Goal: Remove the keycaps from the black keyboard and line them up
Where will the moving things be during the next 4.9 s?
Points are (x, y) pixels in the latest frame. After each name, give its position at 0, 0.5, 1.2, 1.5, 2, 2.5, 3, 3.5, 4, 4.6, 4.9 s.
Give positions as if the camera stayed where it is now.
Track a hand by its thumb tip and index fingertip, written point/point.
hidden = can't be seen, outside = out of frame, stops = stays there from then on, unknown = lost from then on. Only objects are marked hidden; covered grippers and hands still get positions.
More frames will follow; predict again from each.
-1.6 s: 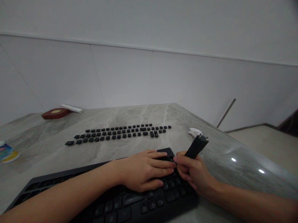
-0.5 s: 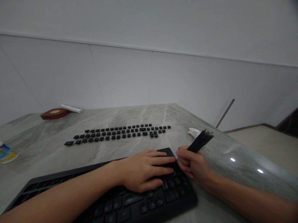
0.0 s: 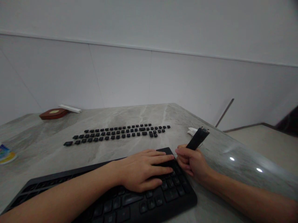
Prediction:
black keycap puller tool: (197, 141) (194, 139) (199, 166) (193, 170) (195, 171) (179, 150) (177, 142) (173, 139) (174, 140) (174, 142) (174, 139)
small square black keycap: hidden hidden hidden (171, 158) (171, 153) (172, 137) (171, 133) (167, 130) stops
right hand: (176, 150)/(188, 158) (176, 150)/(188, 157) (176, 153)/(188, 156) (173, 159)/(184, 160) (174, 153)/(185, 157) (175, 138)/(177, 142) (175, 135)/(176, 138) (174, 133)/(174, 134) (173, 134)/(173, 136) (172, 136)/(170, 138) (173, 133)/(173, 135)

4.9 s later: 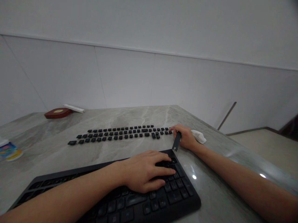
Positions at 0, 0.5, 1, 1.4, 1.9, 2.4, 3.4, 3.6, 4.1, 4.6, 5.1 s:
black keycap puller tool: (177, 141) (175, 139) (211, 142) (217, 203) (198, 194) (210, 189) (200, 202) (198, 207) (209, 214) (200, 198) (208, 202)
left hand: (165, 186)/(176, 174) (165, 186)/(176, 174) (164, 183)/(172, 173) (157, 172)/(166, 173) (161, 174)/(163, 179) (160, 178)/(169, 176) (161, 180)/(172, 175) stops
right hand: (176, 135)/(176, 137) (176, 135)/(176, 136) (180, 141)/(188, 153) (181, 186)/(193, 191) (174, 175)/(172, 175) (186, 174)/(200, 174) (189, 179)/(196, 182) (188, 180)/(196, 185) (191, 197)/(194, 189) (185, 176)/(194, 178) (189, 175)/(202, 180)

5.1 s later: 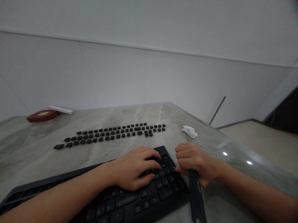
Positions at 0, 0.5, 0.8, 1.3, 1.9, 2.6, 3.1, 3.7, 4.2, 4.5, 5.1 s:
black keycap puller tool: (197, 195) (196, 197) (194, 202) (195, 207) (190, 194) (190, 175) (182, 148) (189, 142) (187, 141) (189, 141) (179, 141)
left hand: (153, 177)/(163, 172) (152, 177)/(162, 172) (153, 178)/(162, 171) (153, 177)/(163, 172) (153, 177)/(163, 172) (153, 177)/(163, 172) (154, 177)/(163, 172) (154, 177)/(162, 172) (169, 196)/(179, 172) (172, 198)/(181, 172) (171, 199)/(182, 173)
right hand: (179, 170)/(191, 174) (178, 174)/(189, 176) (178, 179)/(186, 179) (183, 196)/(185, 184) (179, 174)/(186, 175) (174, 167)/(188, 163) (166, 152)/(170, 157) (169, 143)/(173, 159) (170, 139)/(176, 159) (168, 141)/(179, 159) (161, 143)/(171, 159)

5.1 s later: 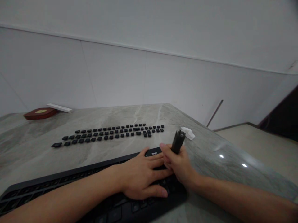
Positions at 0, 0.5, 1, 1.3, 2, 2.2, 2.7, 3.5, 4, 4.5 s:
black keycap puller tool: (178, 142) (180, 136) (185, 132) (187, 131) (186, 168) (177, 162) (181, 155) (173, 130) (168, 132) (171, 129)
long black keycap: hidden hidden hidden hidden (163, 161) (160, 159) (158, 157) hidden hidden (167, 132)
left hand: (169, 198)/(180, 174) (167, 197)/(179, 170) (165, 192)/(178, 167) (161, 175)/(167, 162) (155, 161)/(161, 160) (154, 157)/(160, 157) (150, 152)/(160, 150) (145, 150)/(154, 140) (144, 152)/(155, 145) (143, 152)/(154, 145)
right hand: (160, 144)/(170, 159) (162, 138)/(172, 152) (165, 135)/(178, 150) (170, 132)/(179, 147) (166, 156)/(174, 163) (163, 156)/(170, 165) (161, 158)/(170, 172) (172, 133)/(173, 136) (170, 134)/(172, 137) (173, 131)/(170, 130)

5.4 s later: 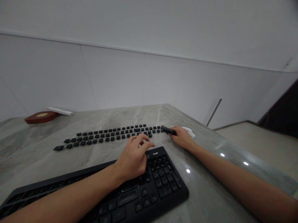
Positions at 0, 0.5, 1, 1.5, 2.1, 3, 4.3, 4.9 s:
black keycap puller tool: (169, 131) (169, 131) (169, 131) (190, 130) (183, 165) (183, 167) (190, 172) (191, 177)
left hand: (141, 153)/(154, 147) (140, 154)/(154, 147) (140, 154)/(154, 148) (142, 157)/(153, 157) (151, 169)/(155, 171) (159, 174)/(155, 170) (150, 176)/(154, 177) (148, 176)/(152, 178)
right hand: (171, 134)/(167, 132) (171, 133)/(167, 133) (171, 133)/(168, 133) (171, 129)/(168, 137) (161, 172)/(156, 172) (162, 180)/(155, 173) (173, 189)/(170, 195) (172, 190)/(173, 202)

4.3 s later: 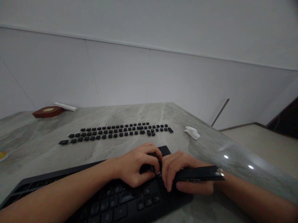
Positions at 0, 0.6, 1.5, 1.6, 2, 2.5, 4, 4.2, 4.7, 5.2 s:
black keycap puller tool: (197, 175) (197, 179) (186, 158) (185, 157) (185, 155) (188, 156) (184, 155) (182, 160) (185, 161) (186, 161)
left hand: (152, 175)/(157, 177) (151, 175)/(155, 177) (147, 166)/(158, 172) (146, 163)/(156, 169) (147, 163)/(155, 167) (148, 176)/(163, 180) (161, 179)/(159, 180) (160, 181)/(157, 180) (160, 180)/(162, 181) (161, 181)/(163, 180)
right hand: (177, 190)/(174, 196) (176, 191)/(177, 204) (162, 172)/(161, 176) (161, 171)/(160, 175) (163, 169)/(157, 174) (164, 167)/(160, 172) (162, 172)/(160, 176) (161, 179)/(161, 182) (156, 168)/(169, 183) (157, 166)/(168, 182)

